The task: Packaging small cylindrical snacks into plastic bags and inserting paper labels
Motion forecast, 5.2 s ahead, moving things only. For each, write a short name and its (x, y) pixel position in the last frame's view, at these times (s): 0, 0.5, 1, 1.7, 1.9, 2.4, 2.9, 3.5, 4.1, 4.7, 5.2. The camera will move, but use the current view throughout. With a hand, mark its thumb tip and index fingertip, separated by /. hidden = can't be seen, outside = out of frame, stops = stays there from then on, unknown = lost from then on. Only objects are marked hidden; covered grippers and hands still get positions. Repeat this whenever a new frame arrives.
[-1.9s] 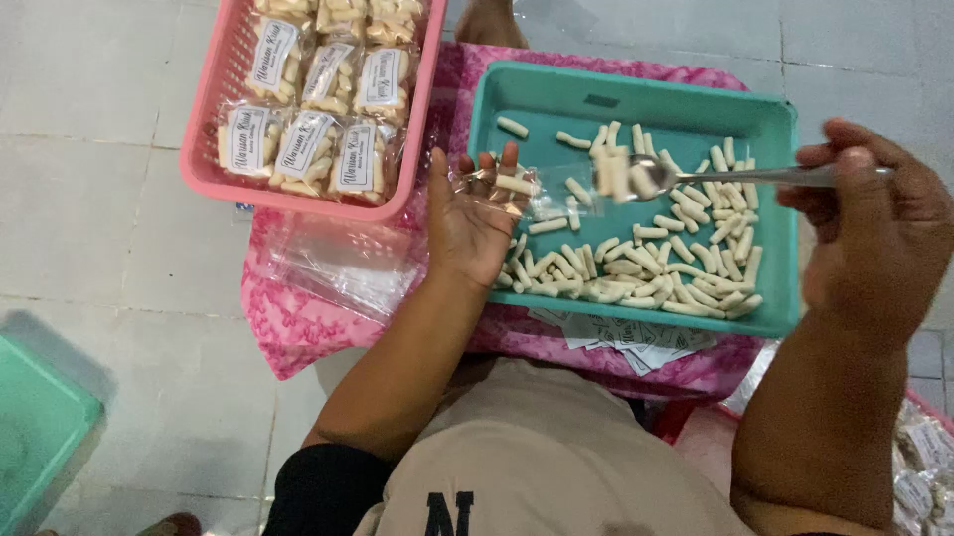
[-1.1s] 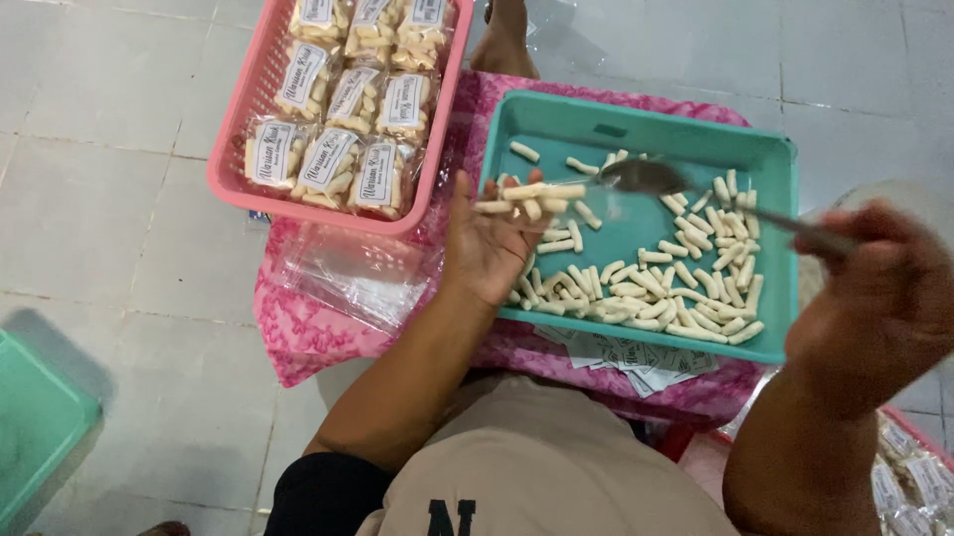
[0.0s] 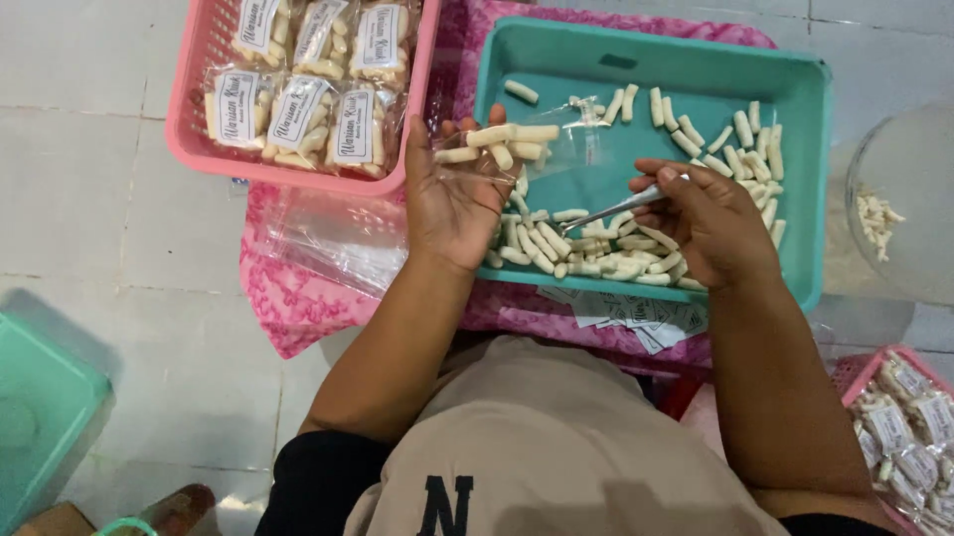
metal spoon: (611, 210) (742, 155) (752, 94) (724, 127) (785, 107) (581, 221) (599, 226) (698, 181) (627, 232) (739, 186) (752, 187)
clear plastic snack bag: (514, 144) (524, 140) (530, 147) (547, 149) (546, 142) (519, 168) (536, 170) (520, 180) (514, 176) (552, 171) (568, 168)
left hand: (408, 121)/(443, 125) (416, 119)/(446, 130) (439, 120)/(468, 132) (463, 130)/(503, 134) (449, 125)/(485, 130) (492, 128)/(513, 136) (510, 130)/(546, 152) (480, 138)/(517, 154) (469, 137)/(510, 152) (499, 138)/(553, 151) (510, 137)/(575, 150)
right hand: (667, 174)/(650, 165) (872, 123)/(854, 104) (890, 30)/outside (893, 99)/(894, 48) outside (636, 282)/(630, 272) (671, 313)/(668, 290) (773, 193)/(769, 169) (721, 200)/(701, 188) (923, 175)/(906, 140) (836, 225)/(825, 226)

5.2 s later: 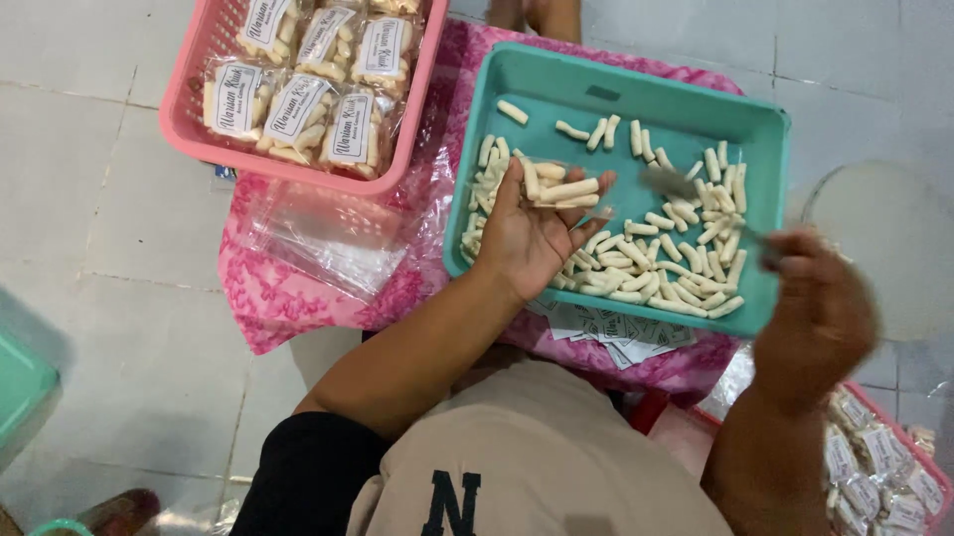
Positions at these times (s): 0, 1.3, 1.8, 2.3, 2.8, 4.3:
metal spoon: (723, 214) (589, 225) stops
clear plastic snack bag: (560, 188) (602, 203) (596, 206) (598, 216) (637, 249) (610, 267)
left hand: (508, 155)/(568, 171) (579, 222)/(578, 181) (574, 220)/(594, 212) (552, 210)/(569, 174) (576, 243)/(591, 190) (602, 270)/(604, 252)
right hand: (793, 252)/(784, 253) (674, 232)/(679, 218) (678, 239)/(682, 221) (678, 233)/(672, 222) (716, 233)/(714, 221) (648, 247)/(640, 235)

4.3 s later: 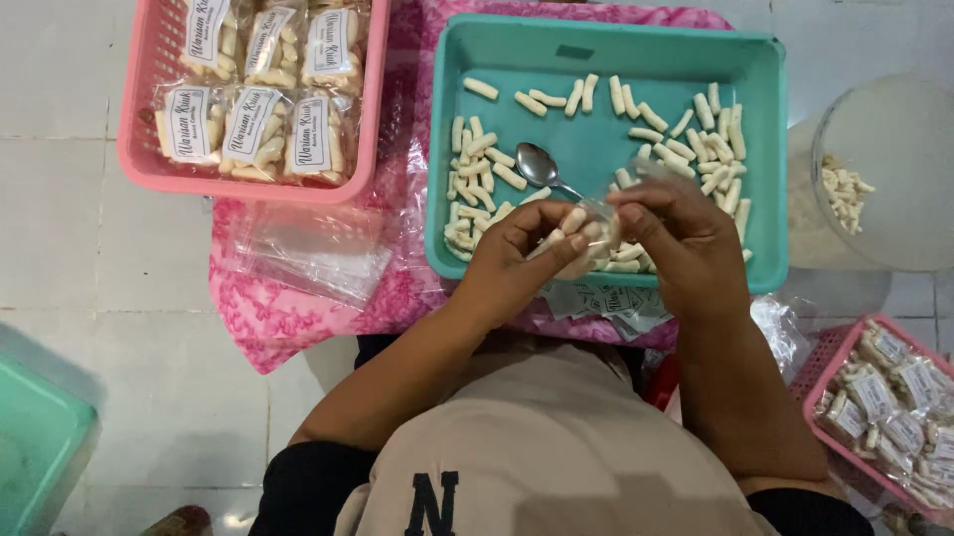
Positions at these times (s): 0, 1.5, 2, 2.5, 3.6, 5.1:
clear plastic snack bag: (589, 235) (591, 259) (581, 258) (582, 246) (584, 272) (533, 219)
left hand: (580, 240)/(582, 220) (581, 247)/(581, 227) (581, 252)/(576, 234) (585, 263)/(587, 242) (575, 312)/(589, 293) (558, 253)/(555, 230)
right hand: (627, 208)/(618, 196) (599, 241)/(588, 233) (605, 237)/(598, 224) (614, 241)/(627, 193) (644, 256)/(646, 202) (671, 308)/(665, 299)

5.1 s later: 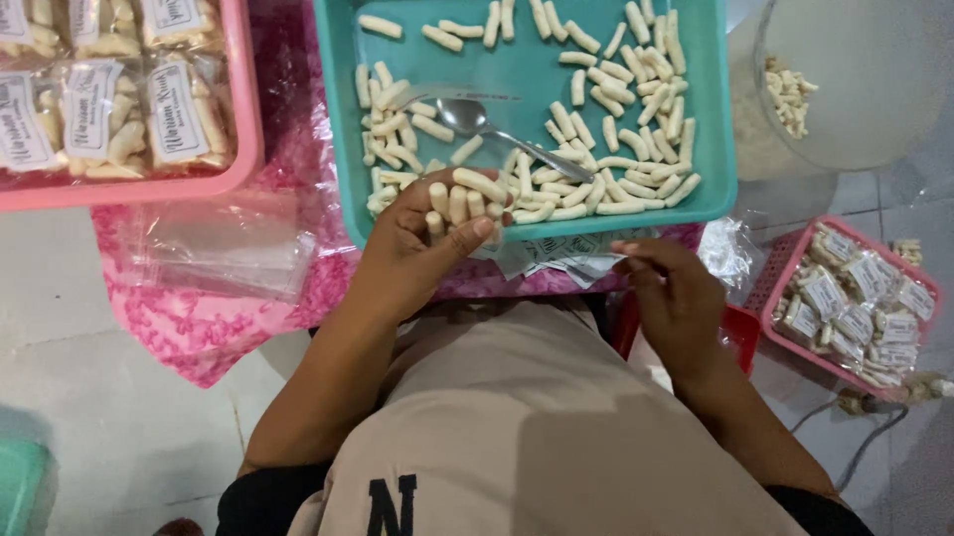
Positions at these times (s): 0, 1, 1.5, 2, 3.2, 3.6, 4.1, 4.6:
clear plastic snack bag: (467, 182) (454, 200) (471, 202) (481, 209) (502, 173) (505, 155) (489, 122) (503, 103)
white printed paper label: (599, 264) (594, 213) (554, 204) (533, 210) (547, 185) hidden hidden hidden
left hand: (499, 218)/(494, 191) (420, 221)/(416, 165) (437, 199)/(444, 161) (440, 193)/(455, 166) (461, 198)/(465, 142) (451, 181)/(457, 138) (448, 158)/(464, 123) (481, 134)/(489, 103)
right hand: (635, 258)/(629, 249) (638, 226)/(648, 204) (581, 215)/(584, 175) (587, 214)/(578, 188) (607, 195)/(588, 177) outside outside outside

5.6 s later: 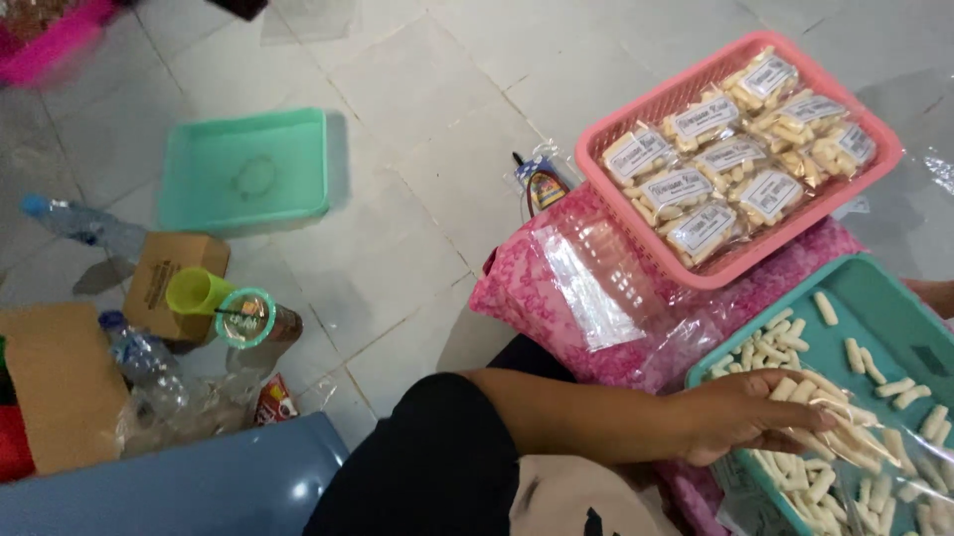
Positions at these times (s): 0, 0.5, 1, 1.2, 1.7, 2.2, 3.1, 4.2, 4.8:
clear plastic snack bag: (850, 436) (849, 439) (808, 429) (797, 420) (793, 441) (784, 445) (791, 476) (785, 493) (807, 500)
white printed paper label: hidden hidden hidden outside outside outside (823, 521) (799, 517) (793, 492)
left hand: (817, 422)/(824, 409) (818, 431)/(822, 415) (779, 404)/(758, 376) (751, 400)/(753, 380) (749, 420)/(770, 385) (751, 430)/(769, 393) (757, 447)/(782, 416) (763, 469)/(779, 438) (764, 443)/(791, 431)

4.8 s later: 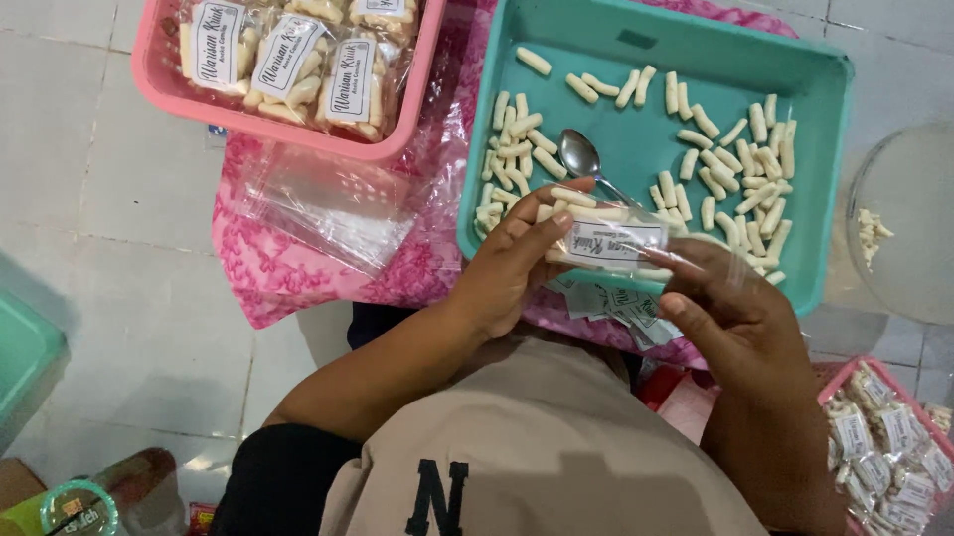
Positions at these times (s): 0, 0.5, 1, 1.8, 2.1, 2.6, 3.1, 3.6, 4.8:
clear plastic snack bag: (629, 241) (633, 249) (626, 244) (635, 254) (638, 253) (641, 255) (639, 303) (624, 283) (604, 280)
white printed paper label: (616, 244) (592, 249) (578, 245) (591, 254) (591, 252) (590, 255) (597, 319) hidden (596, 300)
left hand: (567, 223)/(587, 183) (588, 257)/(595, 195) (574, 246)/(579, 193) (584, 259)/(590, 212) (583, 256)/(588, 210) (585, 258)/(589, 208) (587, 318)/(619, 265) (600, 312)/(601, 273) (590, 260)/(583, 253)
right hand: (664, 311)/(648, 271) (650, 312)/(639, 273) (663, 298)/(684, 263) (679, 284)/(683, 259) (676, 288)/(692, 255) (683, 297)/(701, 262) (694, 317)/(683, 316) (619, 308)/(637, 267) (636, 275)/(649, 235)

